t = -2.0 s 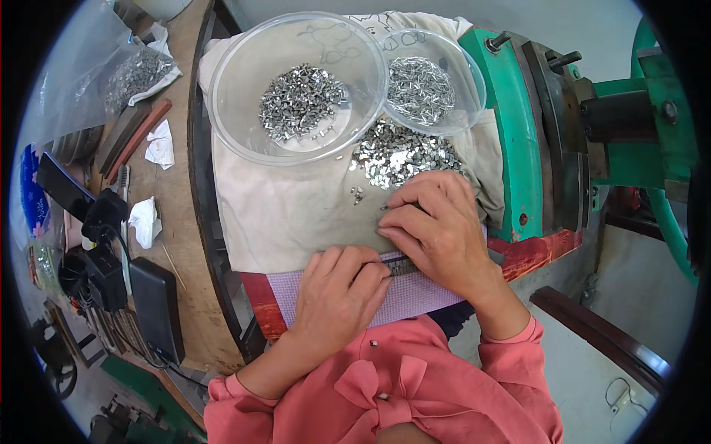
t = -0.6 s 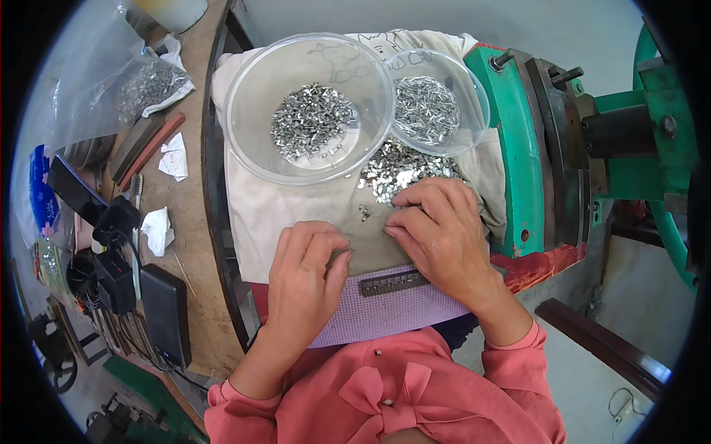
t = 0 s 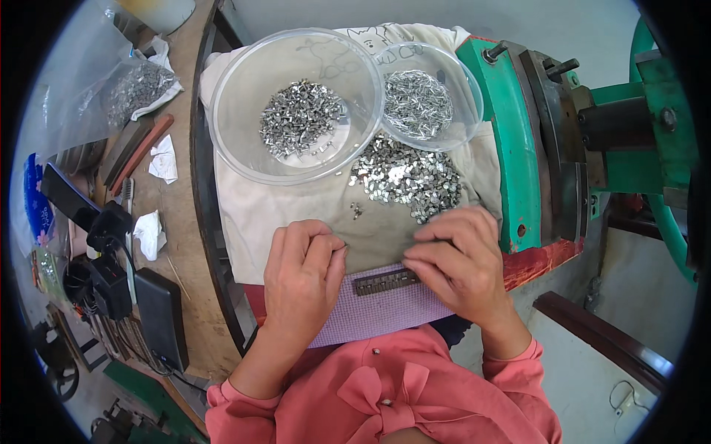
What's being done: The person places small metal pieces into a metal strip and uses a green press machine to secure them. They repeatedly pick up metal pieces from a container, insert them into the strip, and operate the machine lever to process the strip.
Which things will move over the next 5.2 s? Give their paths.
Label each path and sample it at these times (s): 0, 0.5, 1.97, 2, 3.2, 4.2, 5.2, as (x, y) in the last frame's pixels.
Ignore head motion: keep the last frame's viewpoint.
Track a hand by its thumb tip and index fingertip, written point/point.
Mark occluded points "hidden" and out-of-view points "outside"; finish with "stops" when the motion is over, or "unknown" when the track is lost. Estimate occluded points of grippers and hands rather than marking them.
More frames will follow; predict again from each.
dark slotted metal strip: (388, 282) (383, 282) (392, 281) (392, 281) (384, 283) (388, 282) (368, 287)
left hand: (337, 252)/(334, 245) (359, 290)/(362, 283) (357, 296)/(356, 287) (357, 296)/(356, 287) (363, 300)/(358, 281) (371, 290)/(373, 283) (323, 253)/(327, 244)
right hand: (411, 265)/(414, 254) (382, 235)/(385, 225) (409, 234)/(409, 224) (409, 234)/(409, 224) (401, 256)/(406, 247) (379, 239)/(381, 228) (397, 260)/(401, 252)

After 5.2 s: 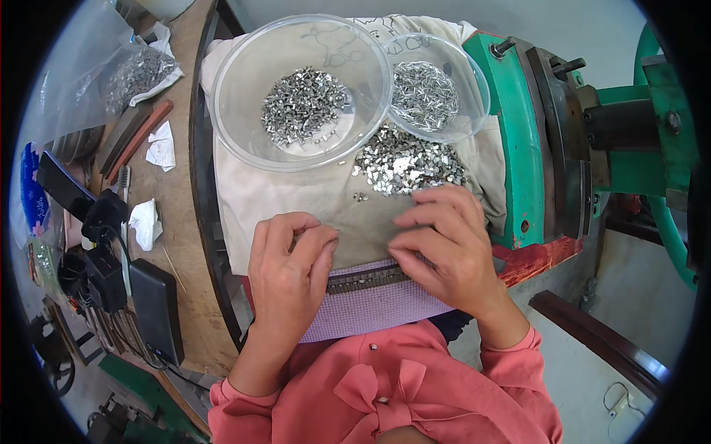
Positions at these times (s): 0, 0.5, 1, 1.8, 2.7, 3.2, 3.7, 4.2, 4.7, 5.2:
dark slotted metal strip: (367, 281) (367, 281) (367, 281) (390, 276) (387, 277) (387, 278) (388, 276) (395, 273) stops
left hand: (323, 245)/(327, 235) (330, 240)/(332, 234) (336, 255)/(336, 250) (370, 284)/(372, 277) (374, 293)/(369, 275) (374, 291)/(370, 272) (373, 291)/(366, 272) (373, 286)/(377, 276) stops
right hand: (399, 253)/(404, 245) (403, 238)/(405, 228) (395, 226)/(401, 217) (396, 224)/(397, 215) (402, 250)/(411, 242) (391, 233)/(391, 222) (403, 245)/(410, 234) (403, 283)/(404, 274) (429, 266)/(433, 255) (415, 284)/(409, 275)

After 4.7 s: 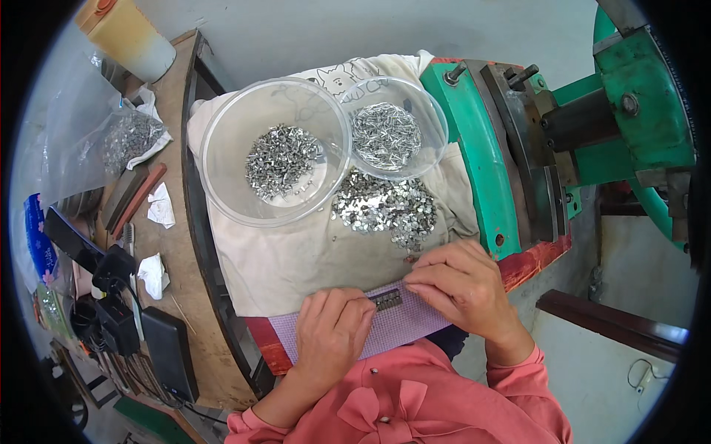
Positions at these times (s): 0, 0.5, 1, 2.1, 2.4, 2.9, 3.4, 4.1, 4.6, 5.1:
dark slotted metal strip: (381, 301) (380, 300) (364, 309) (350, 313) (352, 310) (352, 311) (361, 308) (356, 290) stops
left hand: (368, 313)/(368, 306) (366, 315)/(365, 308) (348, 324)/(345, 311) (333, 331)/(324, 311) (329, 331)/(325, 310) (328, 330)/(324, 309) (326, 327)/(324, 308) (318, 311)/(314, 290) stops
right hand: (413, 291)/(414, 280) (404, 308)/(396, 301) (397, 316)/(388, 304) (393, 316)/(385, 305) (397, 312)/(387, 302) (396, 314)/(387, 303) (398, 309)/(397, 291) (390, 300)/(389, 277) (398, 301)/(394, 283) outside

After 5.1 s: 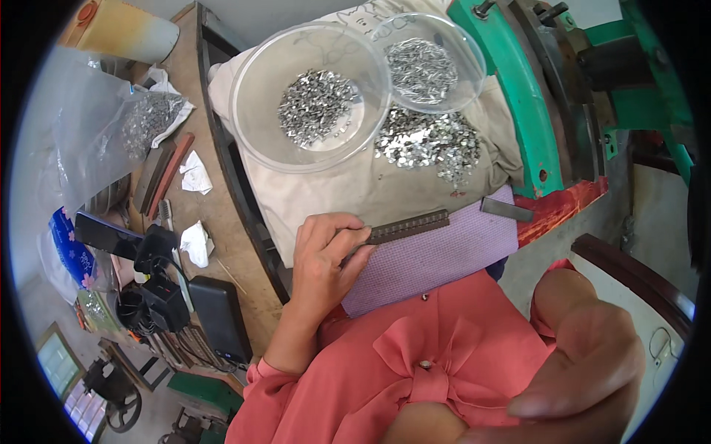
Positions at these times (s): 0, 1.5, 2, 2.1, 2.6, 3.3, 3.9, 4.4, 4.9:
thin silver metal pins: hidden hidden hidden hidden (389, 81) (388, 72) hidden hidden (438, 47)
left hand: (366, 250)/(364, 233) (369, 253)/(366, 235) (368, 248)/(364, 235) (368, 248)/(365, 236) (365, 248)/(362, 237) (363, 248)/(362, 232) (433, 113)/(433, 92) (440, 51)/(439, 37) (429, 53)/(420, 57)
right hand: (438, 407)/(437, 410) (486, 319)/(480, 307) (416, 76)/(416, 62) (412, 81)/(410, 65) (402, 77)/(396, 68) (404, 74)/(401, 71) (456, 38)/(445, 41) (457, 36)/(444, 34) (441, 44)/(425, 56)

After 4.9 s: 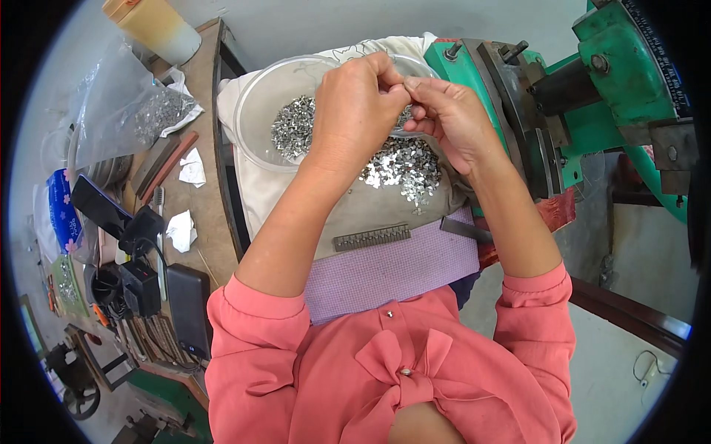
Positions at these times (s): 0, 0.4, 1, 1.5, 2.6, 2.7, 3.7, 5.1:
dark slotted metal strip: (372, 238) (372, 238) (372, 238) (372, 238) (357, 247) (356, 247) (347, 248) (343, 249)
thin silver metal pins: (404, 82) (400, 74) (395, 77) (404, 117) (358, 222) (355, 224) (329, 243) (336, 244)
left hand: (396, 87)/(389, 91) (397, 79)/(391, 82) (387, 87)/(389, 85) (377, 121)/(376, 115) (327, 267)/(322, 244) (327, 267)/(323, 244) (329, 265)/(327, 248) (333, 265)/(329, 248)
right hand: (407, 80)/(394, 91) (403, 72)/(388, 83) (397, 73)/(386, 81) (402, 119)/(401, 126) (365, 225)/(368, 220) (362, 228)/(365, 223) (338, 248)/(340, 238) (346, 248)/(349, 238)

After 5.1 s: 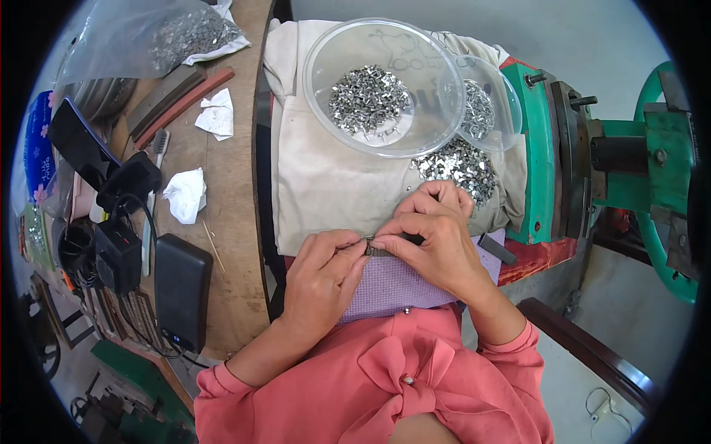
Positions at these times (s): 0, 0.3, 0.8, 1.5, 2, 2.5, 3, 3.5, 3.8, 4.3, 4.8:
dark slotted metal strip: (380, 248) (382, 247) (390, 249) (390, 260) (389, 267) (400, 263) stops
thin silver metal pins: (370, 240) (374, 239) (393, 240) hidden hidden hidden (369, 248) (419, 221) (418, 222) (406, 226) (415, 237)
left hand: (360, 261)/(363, 244) (360, 262)/(363, 240) (361, 265)/(364, 238) (361, 276)/(364, 260) (365, 284)/(365, 271) (359, 285)/(361, 268) (359, 265)/(362, 260) (361, 259)/(360, 257) (360, 259)/(360, 258) (360, 256)/(361, 255) (346, 266)/(351, 260)
right hand: (380, 246)/(385, 236) (385, 247)/(390, 236) (404, 246)/(404, 236) (390, 244)/(390, 238) (382, 245)/(386, 241) (377, 243)/(379, 234) (383, 246)/(385, 238) (415, 209)/(425, 201) (419, 203)/(414, 192) (413, 226)/(419, 220) (421, 237)/(422, 234)

